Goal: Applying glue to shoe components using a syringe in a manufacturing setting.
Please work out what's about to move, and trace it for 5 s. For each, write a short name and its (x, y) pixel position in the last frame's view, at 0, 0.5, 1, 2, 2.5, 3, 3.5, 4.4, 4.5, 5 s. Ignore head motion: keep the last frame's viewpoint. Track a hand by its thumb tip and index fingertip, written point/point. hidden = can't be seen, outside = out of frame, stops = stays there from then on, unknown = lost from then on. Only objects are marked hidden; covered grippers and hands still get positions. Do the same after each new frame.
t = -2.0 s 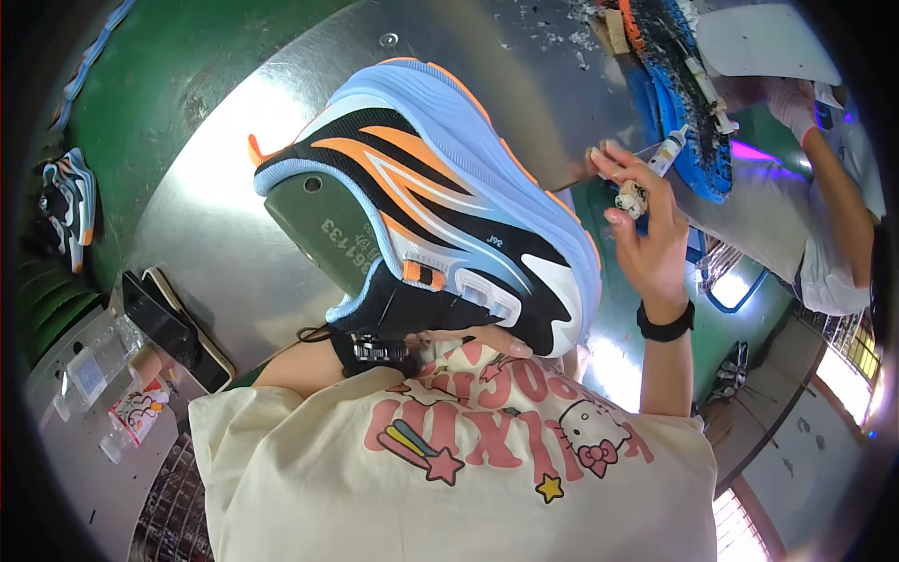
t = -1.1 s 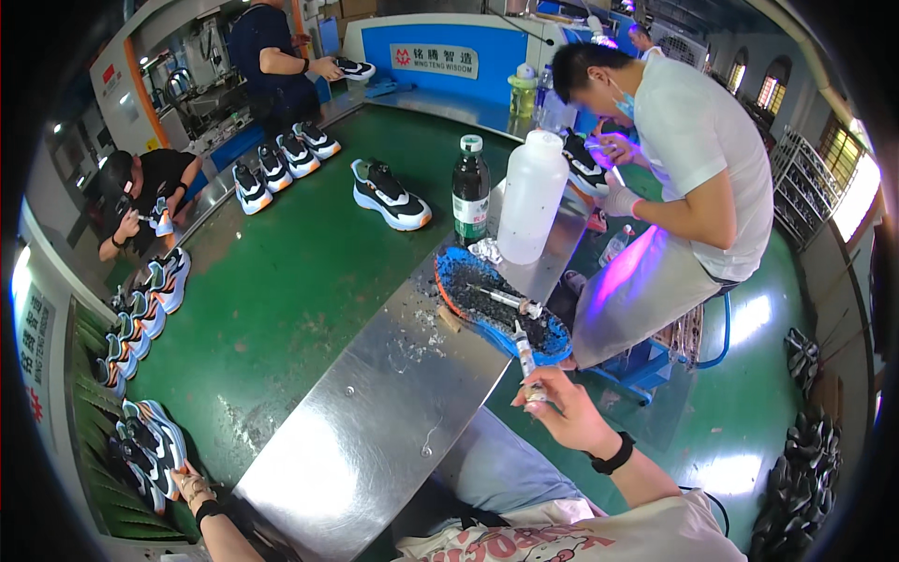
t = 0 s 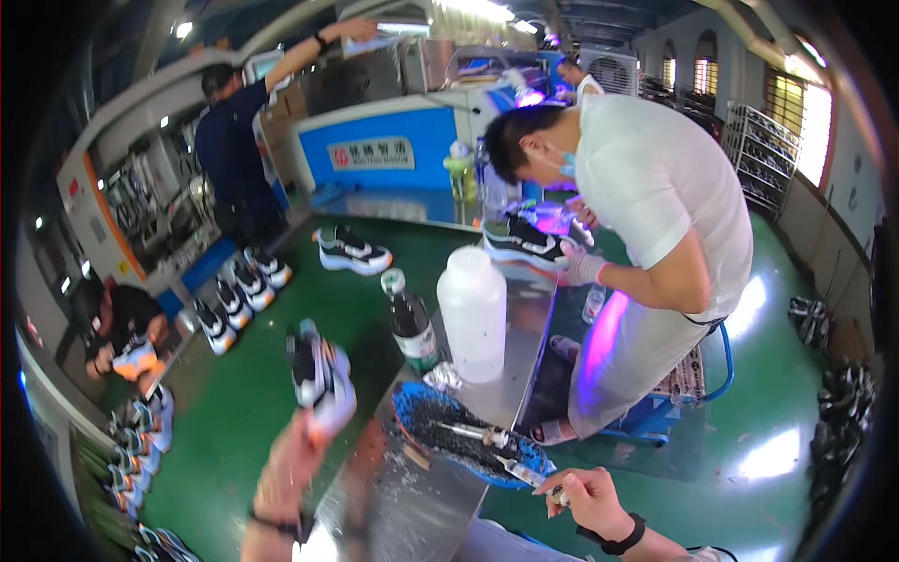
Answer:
black, blue and orange sneaker: (320, 379) outside outside outside outside outside outside outside outside outside
clear glue syringe: (534, 479) (523, 491) outside outside outside outside outside outside outside outside
small pointed syringe nozzle: hidden hidden (387, 561) (380, 550) outside outside outside outside outside outside
left hand: (297, 419)/(307, 420) outside outside/(316, 546) (271, 555)/(259, 499) (243, 517)/(246, 498) (250, 503)/(264, 495) (261, 509)/(280, 509) outside outside outside
right hand: (565, 472)/(541, 493) (529, 479)/(520, 499) outside (521, 553)/outside outside outside outside outside outside outside

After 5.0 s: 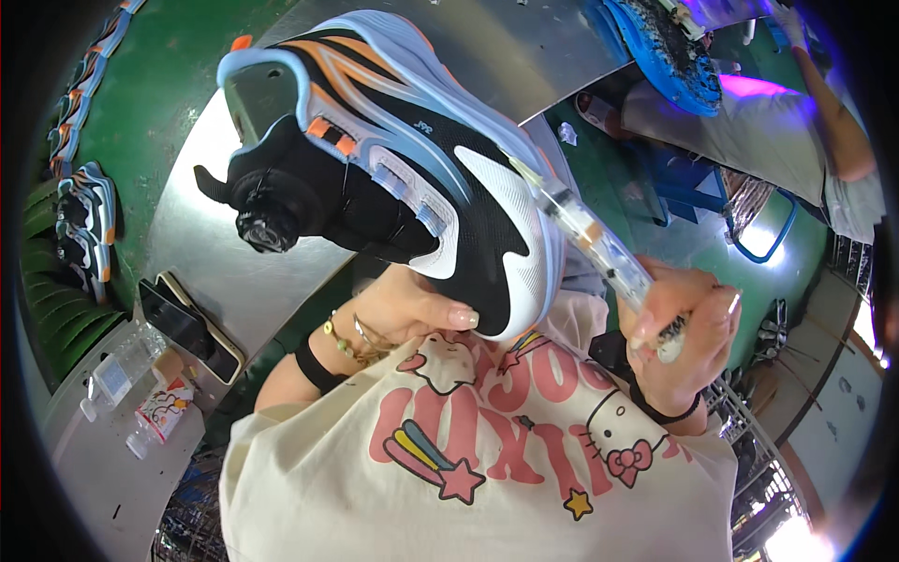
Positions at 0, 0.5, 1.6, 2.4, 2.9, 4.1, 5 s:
black, blue and orange sneaker: (400, 176) (436, 142) outside (147, 90) (95, 169) stops
clear glue syringe: (601, 247) (681, 284) (702, 214) (707, 107) (706, 131) hidden hidden
small pointed syringe nozzle: (527, 173) (621, 193) (676, 94) (689, 59) (658, 49) (350, 146) hidden
left hand: (467, 319)/(494, 244) (538, 258)/(576, 219) (602, 27)/(611, 46) (139, 98)/(174, 79) (147, 124)/(170, 96) (336, 147)/(338, 158) (315, 209)/(310, 203)
right hand: (719, 286)/(629, 321) (791, 359)/(703, 365) (760, 371)/(687, 297) (751, 127)/(707, 127) (781, 186)/(741, 205) unknown

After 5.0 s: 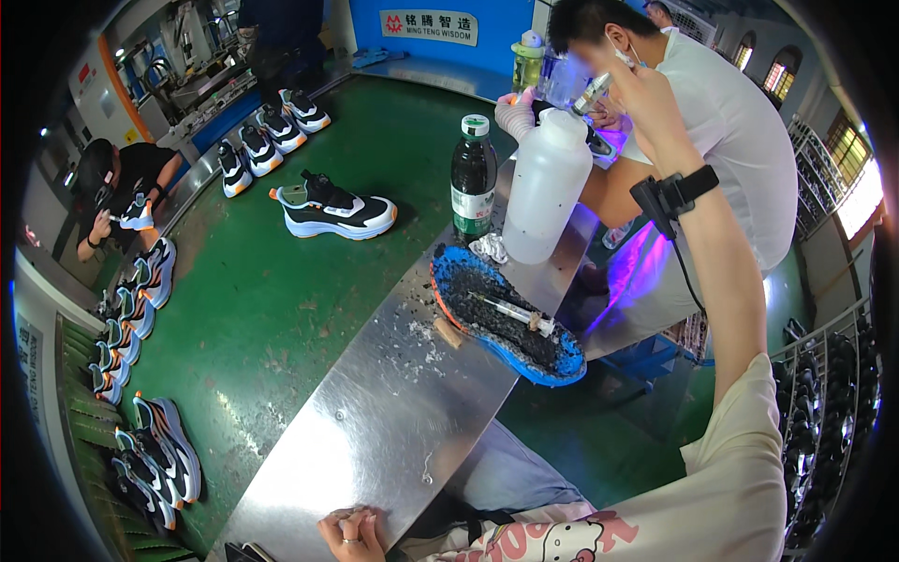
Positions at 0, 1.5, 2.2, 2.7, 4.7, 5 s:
clear glue syringe: (596, 90) (624, 92) (698, 358) (581, 411) (575, 440) (573, 441)
large white plastic bottle: (546, 188) (568, 189) (546, 487) (529, 479) (524, 521) (517, 526)
left hand: (367, 517)/(363, 515) (347, 480)/(341, 476) (519, 522)/(524, 435) (538, 495)/(541, 456) (583, 452)/(573, 449) (582, 451)/(571, 447)
right hand: (601, 58)/(605, 84) (576, 163)/(591, 121) (657, 494)/(633, 421) (591, 379)/(585, 388) (580, 425)/(580, 406) (579, 426)/(577, 407)

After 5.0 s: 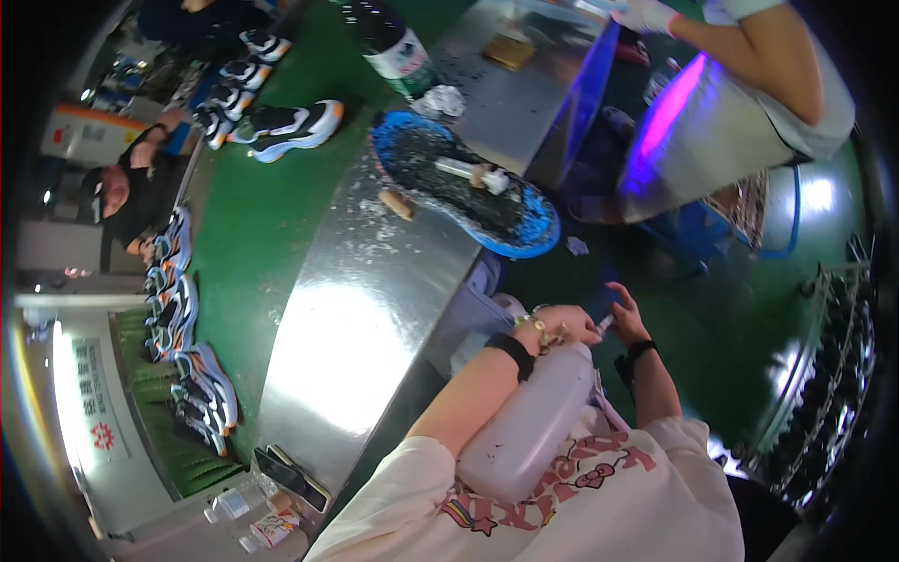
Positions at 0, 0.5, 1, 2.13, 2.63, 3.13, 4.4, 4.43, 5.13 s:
clear glue syringe: (603, 326) (599, 327) (600, 318) (597, 310) (600, 308) (578, 304) (585, 323) stops
large white plastic bottle: (530, 421) (517, 423) (518, 417) (557, 377) (557, 387) (509, 425) (495, 428) stops
left hand: (597, 342)/(590, 334) (592, 343)/(586, 334) (597, 318)/(592, 321) (597, 323)/(592, 319) (601, 325)/(592, 319) (566, 321)/(575, 317) (579, 334)/(576, 329) (579, 334)/(576, 330) (574, 324)/(576, 324)
right hand: (609, 309)/(607, 286) (606, 310)/(606, 290) (610, 298)/(607, 277) (599, 283)/(595, 294) (601, 283)/(602, 297) (591, 272)/(586, 284) (593, 294)/(588, 304) stops

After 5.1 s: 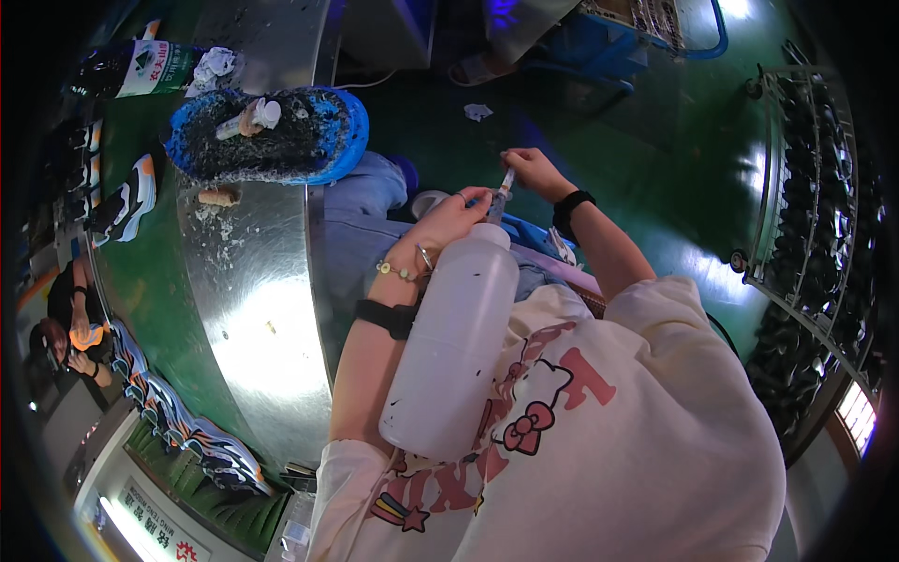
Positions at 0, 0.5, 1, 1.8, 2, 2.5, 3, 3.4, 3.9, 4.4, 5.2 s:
clear glue syringe: (501, 194) (509, 190) (499, 164) (504, 199) (505, 198) (502, 201) (500, 192) (502, 198) (499, 200) (501, 194) (587, 38)
large white plastic bottle: (449, 344) (443, 351) (436, 359) (449, 368) (448, 367) (450, 364) (446, 363) (445, 363) (443, 363) (445, 354) (372, 404)
left hand: (489, 199)/(494, 197) (494, 201)/(504, 190) (479, 190)/(491, 162) (496, 211)/(499, 194) (498, 210)/(501, 195) (496, 212)/(498, 199) (492, 204)/(497, 190) (493, 208)/(499, 194) (493, 209)/(497, 194) (491, 211)/(498, 198) (331, 456)/(200, 136)
right hand: (504, 154)/(503, 172) (514, 142)/(512, 162) (512, 94)/(510, 120) (503, 156)/(502, 174) (504, 156)/(504, 174) (499, 161)/(504, 178) (502, 152)/(501, 171) (505, 159)/(503, 178) (498, 161)/(498, 180) (500, 157)/(505, 173) (607, 1)/(604, 36)

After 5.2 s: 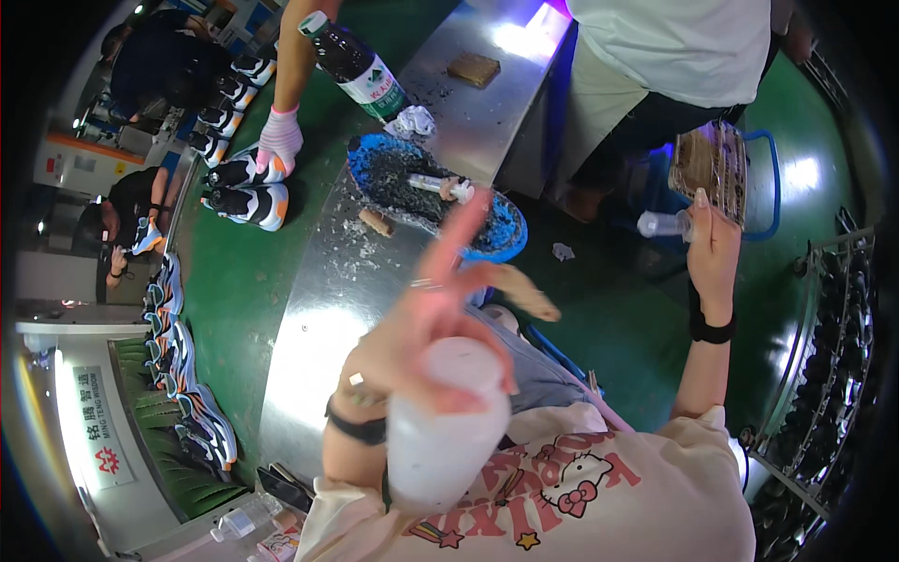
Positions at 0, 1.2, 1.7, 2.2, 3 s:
clear glue syringe: (669, 225) (625, 247) (514, 354) (511, 325) (472, 296)
large white plastic bottle: (445, 429) (474, 59) (474, 59) (474, 59) hidden
left hand: (482, 407)/(491, 196) (467, 74)/(437, 2) (504, 354)/(512, 333) (502, 318)/(517, 303) (461, 297)/(473, 281)
right hand: (687, 202)/(679, 224) (620, 283)/(604, 270) (529, 376)/(523, 356) (614, 293)/(612, 292) (550, 274)/(553, 268)

